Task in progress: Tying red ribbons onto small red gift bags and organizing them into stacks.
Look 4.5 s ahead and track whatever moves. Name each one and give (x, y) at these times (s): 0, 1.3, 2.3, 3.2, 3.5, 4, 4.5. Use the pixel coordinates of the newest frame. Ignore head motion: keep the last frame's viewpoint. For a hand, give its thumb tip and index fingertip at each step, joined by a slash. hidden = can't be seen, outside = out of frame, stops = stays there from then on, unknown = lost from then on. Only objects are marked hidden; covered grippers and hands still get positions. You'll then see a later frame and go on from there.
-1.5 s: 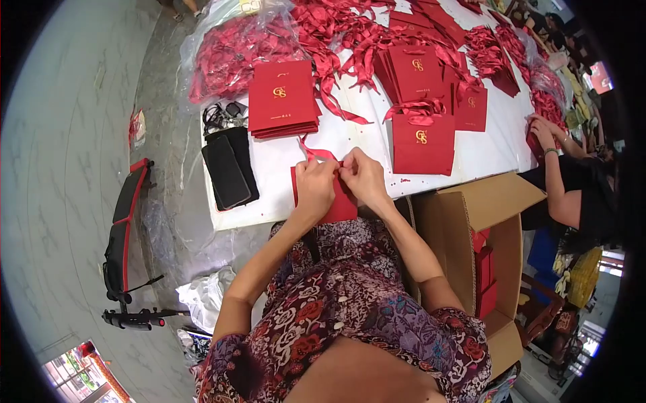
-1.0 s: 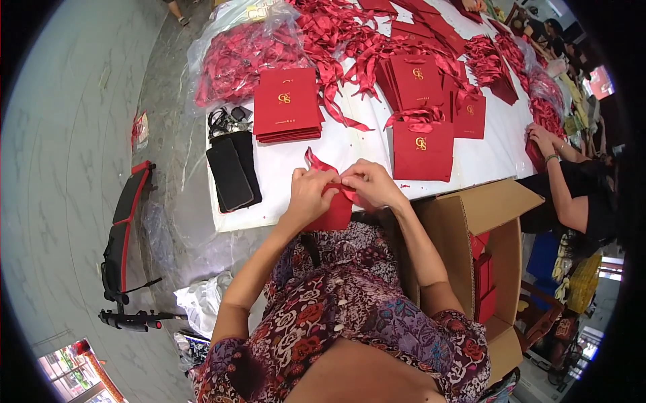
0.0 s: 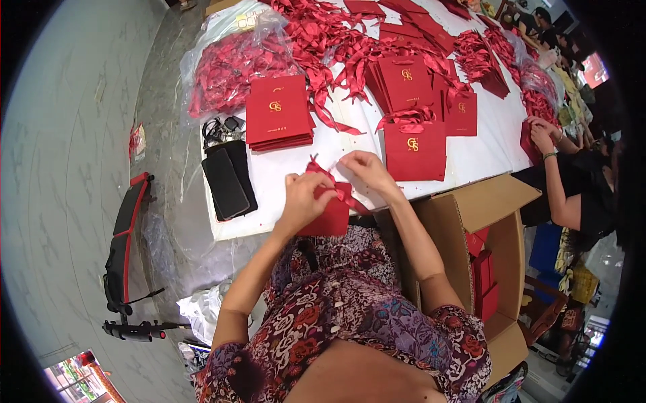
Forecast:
red gift bag with gold logo: (325, 209) (316, 193) (329, 199) (324, 214) stops
red satin ribbon: (349, 200) (345, 170) (359, 178) (344, 213) (340, 216) (331, 207) (330, 210)
left hand: (336, 193)/(330, 189) (321, 184)/(322, 182) (308, 182)/(308, 176) (321, 192)/(318, 185) (321, 193)/(319, 188) (321, 191)/(315, 186) (316, 172)/(310, 167)
right hand: (343, 163)/(340, 168) (324, 197)/(322, 185) (319, 184)/(324, 183) (325, 179)/(326, 180) (321, 185)/(321, 191) (321, 153)/(319, 154) (317, 180)/(328, 178)

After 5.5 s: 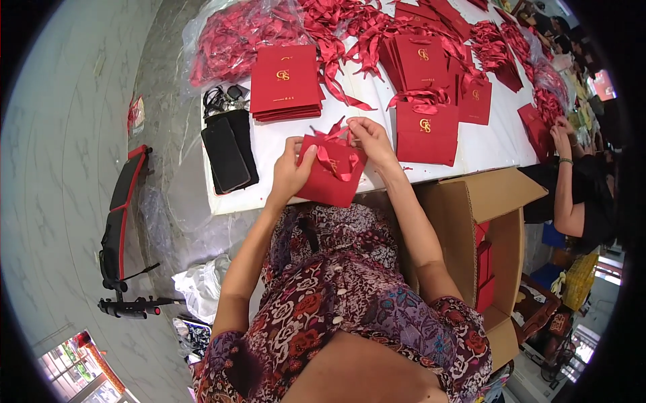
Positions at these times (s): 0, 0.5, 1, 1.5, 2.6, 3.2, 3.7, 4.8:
red gift bag with gold logo: (330, 172) (342, 190) (375, 130) (424, 132) stops
red gift bag with gold logo: (285, 81) (285, 81) (285, 81) (285, 81) (289, 94) (331, 167) (335, 173) (335, 187)
red satin ribbon: (337, 169) (355, 137) (372, 94) (416, 89) stops
red satin ribbon: (343, 98) (343, 98) (343, 98) (343, 98) (358, 92) (395, 169) (364, 155) (342, 159)
left hand: (316, 151)/(306, 140) (335, 185)/(330, 163) (368, 121)/(351, 101) (402, 154)/(402, 119) (291, 119)/(302, 98) (340, 187)/(339, 163) (341, 164)/(333, 138) (338, 157)/(337, 150)
right hand: (350, 122)/(344, 123) (357, 109)/(354, 108) (399, 149)/(403, 138) (435, 151)/(452, 141) (374, 124)/(367, 122) (430, 155)/(420, 151) (353, 154)/(356, 151) (343, 159)/(347, 154)

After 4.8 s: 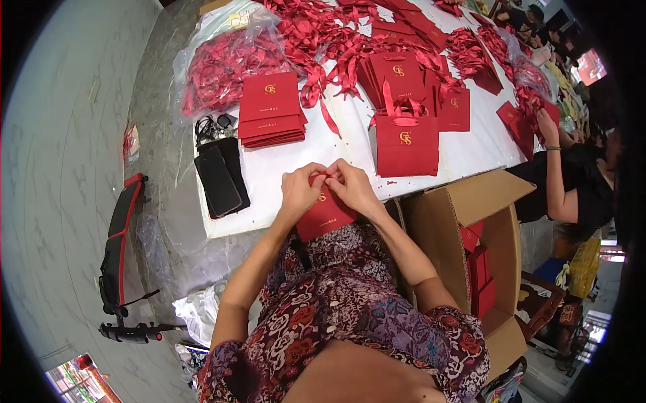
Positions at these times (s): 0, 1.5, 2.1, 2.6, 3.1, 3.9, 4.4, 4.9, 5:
red gift bag with gold logo: (324, 206) (307, 195) (322, 196) (314, 193) (322, 194) (329, 197) (332, 195) (331, 205) (331, 205)
red satin ribbon: (327, 178) (340, 184) (318, 156) (327, 180) (340, 192) (331, 196) (325, 200) (335, 206) (335, 206)
left hand: (324, 177)/(323, 170) (318, 171)/(315, 164) (316, 155)/(324, 168) (318, 166)/(324, 165) (312, 190)/(296, 166) (309, 178)/(309, 170) (315, 173)/(310, 169) (325, 183)/(323, 179) (326, 183)/(324, 179)
right hand: (329, 178)/(333, 173) (346, 170)/(345, 171) (319, 191)/(316, 190) (322, 164)/(321, 159) (331, 166)/(329, 161) (321, 177)/(326, 175) (322, 171)/(322, 169) (327, 174)/(329, 177) (329, 177)/(333, 179)

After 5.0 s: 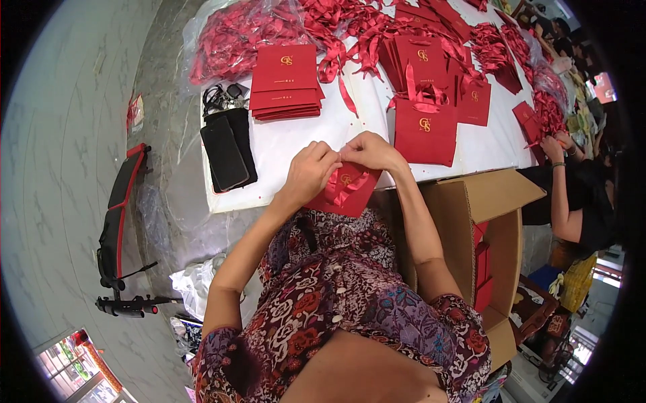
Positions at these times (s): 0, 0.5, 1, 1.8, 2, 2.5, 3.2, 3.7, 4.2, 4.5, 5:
red gift bag with gold logo: (341, 186) (334, 183) (333, 187) (332, 174) (325, 154) (314, 166) (320, 168) (321, 168) (323, 172) (324, 173) (318, 177)
red satin ribbon: (345, 188) (341, 177) (333, 165) (339, 149) (345, 137) (345, 126) (317, 122) (320, 121) (322, 119) (321, 121) (322, 125)
red satin ribbon: (345, 96) (345, 96) (345, 96) (345, 96) (345, 96) (345, 96) (337, 90) (339, 100) (356, 120) (355, 120) (352, 117)
left hand: (338, 164)/(337, 160) (333, 153)/(328, 149) (326, 139)/(321, 135) (316, 141)/(309, 131) (307, 163)/(308, 149) (316, 187)/(309, 170) (335, 155)/(335, 132) (342, 144)/(345, 136) (328, 156)/(323, 137) (330, 155)/(326, 141) (326, 160)/(329, 149)
right hand: (341, 157)/(345, 160) (334, 138)/(336, 144) (337, 139)/(347, 139) (351, 122)/(350, 125) (368, 115)/(362, 118) (356, 103)/(352, 109) (352, 131)/(357, 129) (360, 134)/(358, 128) (347, 148)/(346, 142) (341, 150)/(346, 147) (335, 150)/(344, 146)

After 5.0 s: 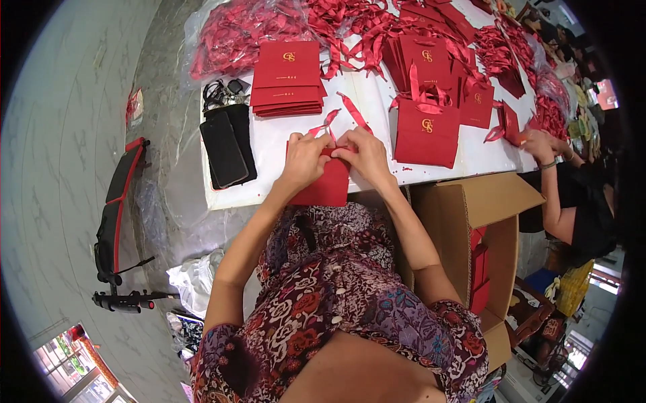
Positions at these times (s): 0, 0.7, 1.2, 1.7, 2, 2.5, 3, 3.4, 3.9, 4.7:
red gift bag with gold logo: (319, 175) (327, 176) (315, 167) (312, 167) (312, 167) (313, 167) (328, 173) (341, 168) (330, 184) (327, 183)
red satin ribbon: (325, 123) (333, 133) (325, 115) (320, 120) (320, 120) (321, 119) (331, 122) (331, 121) (345, 135) (337, 148)
red satin ribbon: (355, 116) (356, 150) (348, 149) (346, 153) (322, 162) (335, 140) (364, 152) (362, 145) (335, 166) (346, 174)
left hand: (327, 158)/(331, 148) (344, 165)/(341, 155) (326, 141)/(319, 136) (345, 167)/(352, 165) (320, 155)/(333, 150) (301, 152)/(290, 131) (309, 154)/(307, 143) (308, 151)/(309, 145) (318, 161)/(317, 155) (323, 163)/(325, 156)
right hand: (337, 148)/(347, 144) (342, 129)/(345, 136) (356, 156)/(360, 151) (344, 128)/(348, 130) (334, 167)/(331, 158) (333, 157)/(330, 150) (318, 152)/(321, 149) (318, 155)/(322, 151) (325, 154)/(329, 150) (325, 135)/(324, 140)

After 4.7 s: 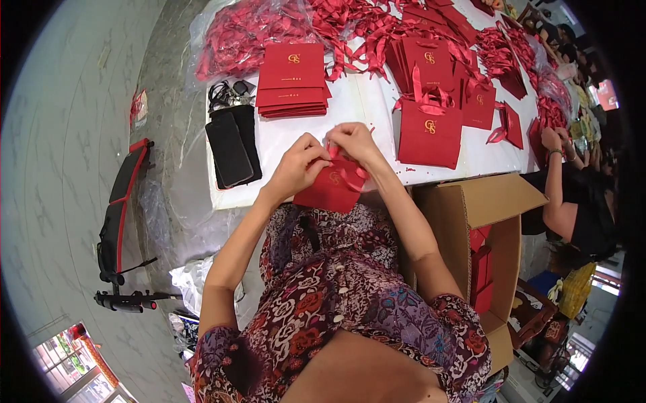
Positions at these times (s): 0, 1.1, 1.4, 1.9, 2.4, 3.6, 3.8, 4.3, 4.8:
red gift bag with gold logo: (331, 184) (327, 182) (329, 181) (339, 160) (346, 174) (425, 135) (424, 138) (422, 132) (426, 141)
red satin ribbon: (341, 149) (333, 148) (333, 147) (353, 127) (356, 123) (422, 99) (417, 100) (415, 96) (414, 102)
red satin ribbon: (349, 175) (343, 175) (348, 173) (353, 156) (370, 130) (430, 109) (425, 112) (422, 106) (422, 112)
left hand: (327, 164)/(329, 156) (319, 133)/(316, 133) (323, 133)/(320, 132) (333, 148)/(322, 129) (342, 169)/(334, 148) (412, 151)/(403, 111) (409, 156)/(396, 120) (404, 152)/(394, 115) (313, 111)/(311, 83)
right hand: (329, 136)/(328, 141) (342, 135)/(348, 128) (339, 134)/(338, 127) (356, 119)/(353, 116) (374, 98)/(378, 90) (432, 127)/(451, 119) (430, 129)/(447, 119) (429, 123)/(447, 113) (384, 130)/(388, 116)

